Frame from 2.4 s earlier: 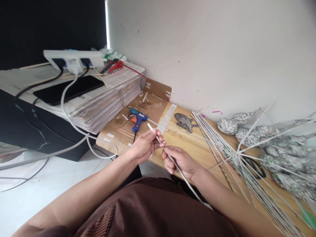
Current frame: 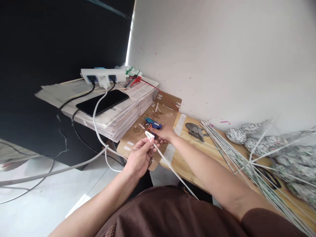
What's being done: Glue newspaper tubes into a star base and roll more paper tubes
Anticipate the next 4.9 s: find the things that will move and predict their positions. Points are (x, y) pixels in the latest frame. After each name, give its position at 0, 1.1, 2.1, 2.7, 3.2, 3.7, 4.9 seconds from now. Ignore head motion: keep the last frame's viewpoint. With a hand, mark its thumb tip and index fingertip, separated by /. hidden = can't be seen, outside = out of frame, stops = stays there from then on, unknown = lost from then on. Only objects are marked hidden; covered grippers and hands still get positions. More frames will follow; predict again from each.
rolled white paper tube: (172, 169) (168, 165) (173, 160) (174, 160) (173, 160) stops
blue hot glue gun: (155, 125) (174, 120) (182, 130) (182, 132) (182, 133) (181, 134) (180, 127)
left hand: (154, 139)/(154, 140) (149, 134)/(147, 132) (159, 130)/(157, 127) (160, 131)/(158, 128) (159, 132)/(157, 128) (159, 132)/(157, 129) (157, 134)/(155, 130)
right hand: (149, 127)/(156, 135) (171, 132)/(171, 131) (180, 142)/(175, 139) unknown

